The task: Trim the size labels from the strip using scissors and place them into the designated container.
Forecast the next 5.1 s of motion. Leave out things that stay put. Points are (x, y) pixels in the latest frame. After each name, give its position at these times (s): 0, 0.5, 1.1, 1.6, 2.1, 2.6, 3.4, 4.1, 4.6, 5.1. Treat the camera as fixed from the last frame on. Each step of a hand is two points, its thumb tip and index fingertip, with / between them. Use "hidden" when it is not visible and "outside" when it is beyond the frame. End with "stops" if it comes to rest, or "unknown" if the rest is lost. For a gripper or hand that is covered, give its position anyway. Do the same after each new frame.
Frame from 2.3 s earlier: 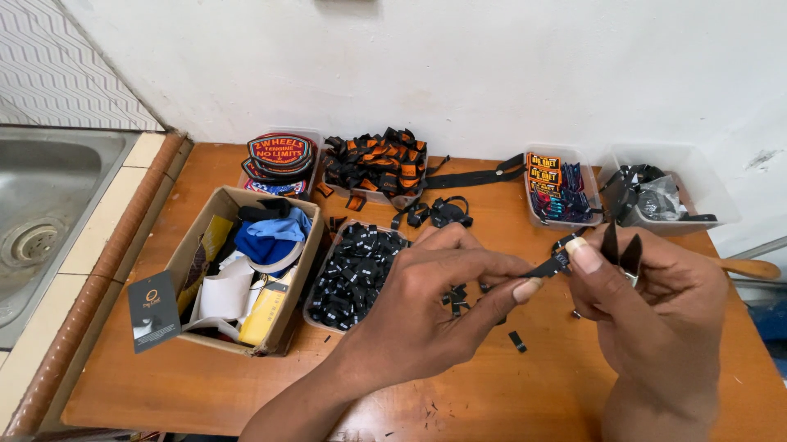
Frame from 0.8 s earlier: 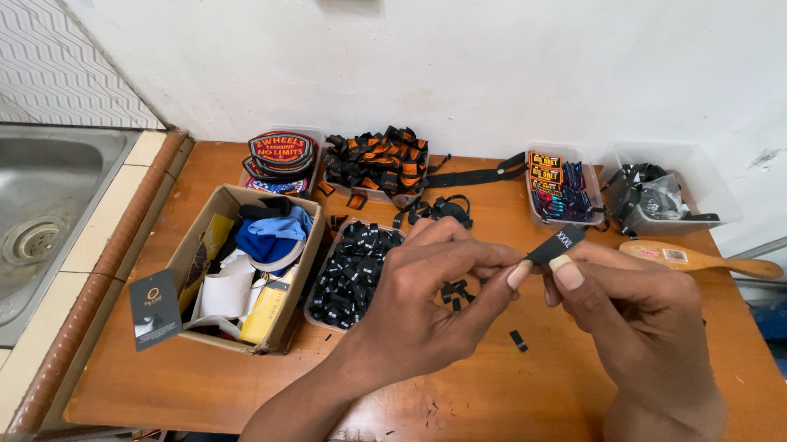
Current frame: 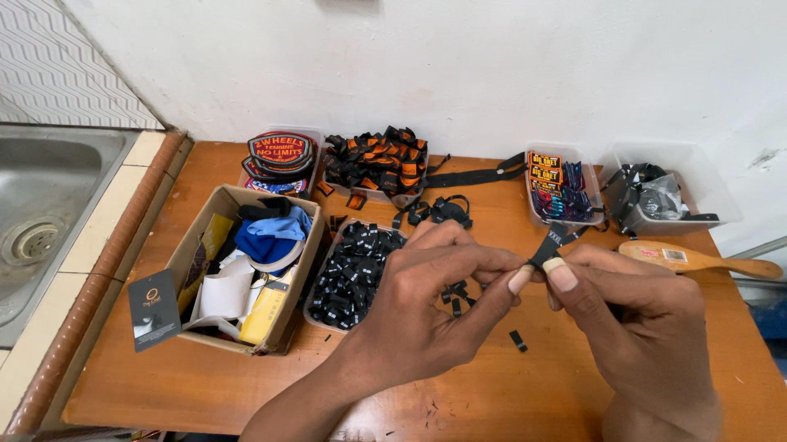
black thread snips: (548, 275) (577, 268) (619, 261) (653, 254) (671, 251) (620, 265) (643, 238) (667, 260) stops
black XXXL size label strip: (545, 249) (531, 258) (549, 263) (560, 264) (566, 264) (528, 280) (535, 268) (522, 261) (548, 261) (548, 259)
left hand: (526, 279)/(528, 271) (523, 276)/(528, 259) (530, 287)/(535, 261) (541, 310)/(540, 275) (533, 308)/(529, 307) (517, 289)/(549, 277) (512, 270)/(529, 198) (536, 290)/(534, 249) (524, 286)/(530, 278) (526, 285)/(529, 278)
right hand: (559, 266)/(570, 323) (602, 253)/(548, 254) (576, 251)/(602, 298) (607, 239)/(608, 265) (626, 233)/(618, 248) (581, 262)/(561, 230) (568, 249)/(581, 191) (577, 240)/(603, 199) (584, 239)/(594, 205) (589, 235)/(594, 205)

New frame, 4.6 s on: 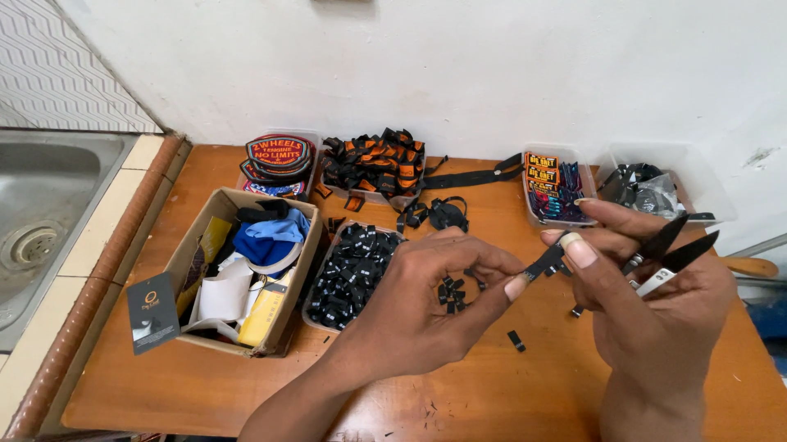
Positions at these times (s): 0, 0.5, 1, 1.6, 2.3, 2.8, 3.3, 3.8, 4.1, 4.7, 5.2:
black thread snips: (662, 262) (666, 261) (641, 260) (630, 263) (605, 274) (591, 281) (589, 268) (589, 258) (589, 256) (575, 278) (585, 278)
black XXXL size label strip: (545, 260) (544, 257) (540, 250) (546, 263) (524, 269) (515, 275) (515, 274) (516, 271) (519, 271) (511, 280) (518, 282)
left hand: (521, 284)/(526, 277) (523, 283)/(526, 277) (517, 277)/(517, 272) (522, 282)/(525, 282) (508, 262)/(519, 252) (502, 263)/(518, 255) (502, 264)/(517, 253) (504, 265)/(509, 256) (505, 267)/(510, 258) (514, 294)/(499, 301) (515, 300)/(508, 297)
right hand: (580, 238)/(590, 204) (585, 234)/(590, 204) (691, 229)/(589, 209) (576, 252)/(575, 254) (555, 273)/(551, 276) (533, 286)/(536, 287) (532, 268)/(538, 273) (531, 258)/(550, 260) (529, 257)/(541, 254) (529, 272)/(527, 289) (535, 270)/(541, 295)

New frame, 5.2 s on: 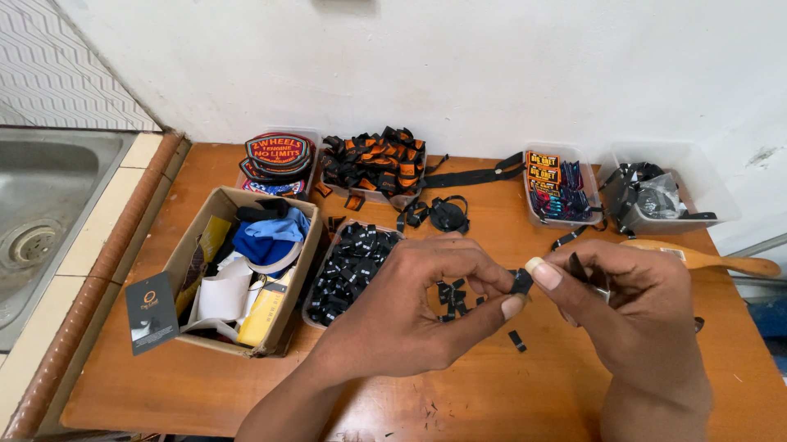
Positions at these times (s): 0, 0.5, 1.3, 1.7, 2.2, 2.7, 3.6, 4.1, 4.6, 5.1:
black thread snips: (589, 277) (603, 275) (599, 282) (599, 281) (600, 285) (627, 310) (615, 303) (619, 296) (614, 297) (614, 311)
left hand: (520, 299)/(512, 297) (522, 298)/(524, 285) (514, 291)/(523, 285) (512, 288)/(520, 283) (510, 282)/(517, 275) (482, 275)/(521, 255) (478, 285)/(513, 268) (481, 282)/(507, 268) (494, 283)/(501, 270) (488, 286)/(500, 273)
right hand: (539, 269)/(544, 294) (547, 260)/(546, 280) (540, 271)/(537, 275) (539, 265)/(544, 281) (539, 265)/(543, 270) (565, 274)/(558, 264) (552, 291)/(545, 292) (557, 285)/(549, 287) (551, 290)/(548, 251) (571, 308)/(573, 290)

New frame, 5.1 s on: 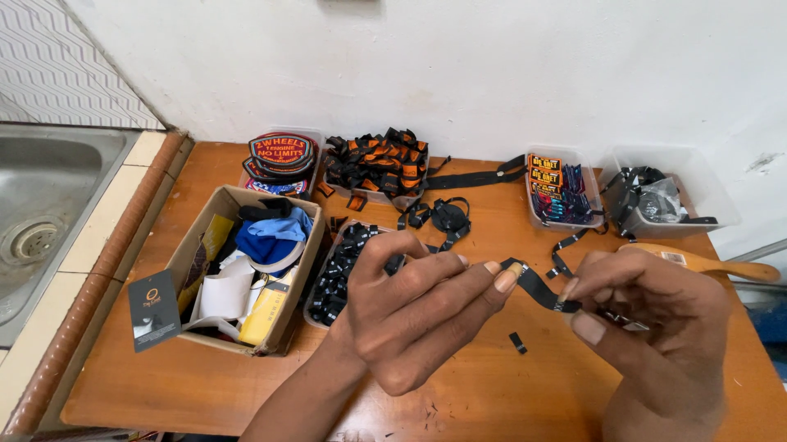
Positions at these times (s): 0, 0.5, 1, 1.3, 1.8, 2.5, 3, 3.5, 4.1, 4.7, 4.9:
black thread snips: (619, 317) (656, 307) (649, 286) (654, 282) (584, 283) (555, 283) (551, 280) (552, 281) (549, 279) (598, 279) (601, 274)
black XXXL size label strip: (537, 287) (562, 274) (551, 274) (550, 274) (531, 243) (554, 260) (552, 254) (553, 256) (551, 256) (533, 261) (538, 265)
left hand: (494, 291)/(506, 278) (524, 289)/(517, 285) (523, 298)/(530, 289) (526, 300)/(539, 288) (505, 267)/(505, 258) (522, 275)/(519, 272) (525, 275)/(527, 269) (528, 279)/(530, 273) (528, 280)/(530, 274) (516, 272)/(528, 281) (521, 275)/(533, 279)
right hand: (575, 313)/(577, 295) (569, 279)/(582, 299) (576, 279)/(576, 280) (576, 270)/(579, 276) (606, 271)/(559, 258) (570, 272)/(559, 312) (567, 268)/(550, 303) (568, 271)/(554, 305) (566, 269)/(559, 313) (616, 256)/(573, 248) (558, 276)/(561, 248)

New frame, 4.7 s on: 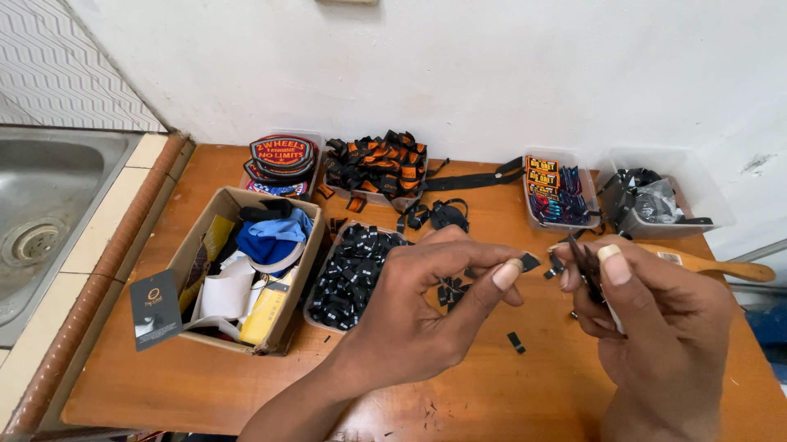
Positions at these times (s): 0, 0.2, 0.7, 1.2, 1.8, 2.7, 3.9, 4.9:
black thread snips: (594, 280) (597, 275) (604, 271) (637, 267) (596, 275) (596, 279) (671, 286) (665, 279)
black XXXL size label strip: (529, 262) (534, 265) (538, 265) (557, 262) (571, 266) (575, 275) (583, 283) (581, 279)
left hand: (512, 272)/(525, 281) (518, 275)/(529, 279) (528, 279)/(535, 277) (543, 272)/(553, 263) (557, 279)/(569, 266) (560, 287)/(573, 285) (560, 306)/(566, 298) (549, 303)/(557, 293)
right hand: (611, 257)/(570, 249) (555, 277)/(558, 250) (557, 251)/(555, 273) (663, 268)/(628, 209) (611, 281)/(602, 252) (611, 280)/(600, 262) (622, 262)/(630, 283) (624, 266)/(615, 278)

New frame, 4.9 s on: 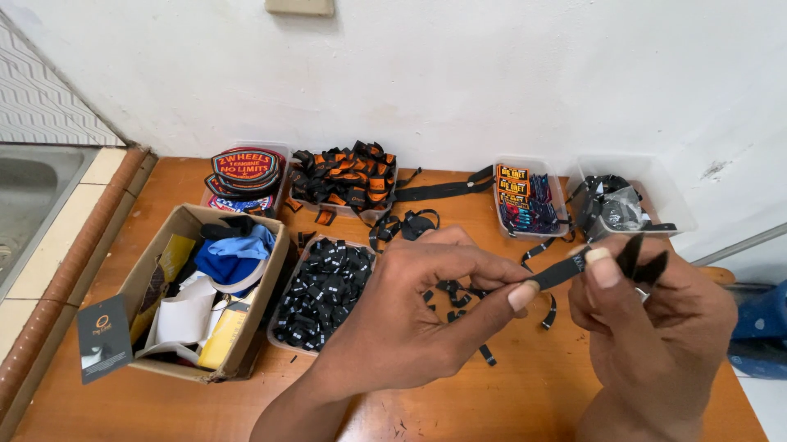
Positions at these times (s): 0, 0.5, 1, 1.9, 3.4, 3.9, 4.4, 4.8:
black thread snips: (639, 269) (569, 295) (560, 286) (555, 283) (642, 271) (614, 287) (563, 287) (557, 283)
black XXXL size label strip: (559, 271) (554, 255) (564, 257) (561, 259) (558, 276) (552, 262) (559, 259) (563, 260)
left hand: (529, 295)/(536, 285) (523, 280)/(523, 274) (531, 284)/(532, 279) (531, 287)/(531, 280) (533, 297)/(538, 286) (524, 285)/(522, 280) (529, 283)/(529, 277) (533, 284)/(539, 274)
right hand: (601, 257)/(593, 270) (587, 288)/(550, 278) (574, 276)/(548, 302) (572, 269)/(568, 319) (598, 258)/(601, 268) (643, 270)/(597, 235) (579, 280)/(558, 312) (572, 277)/(545, 288)

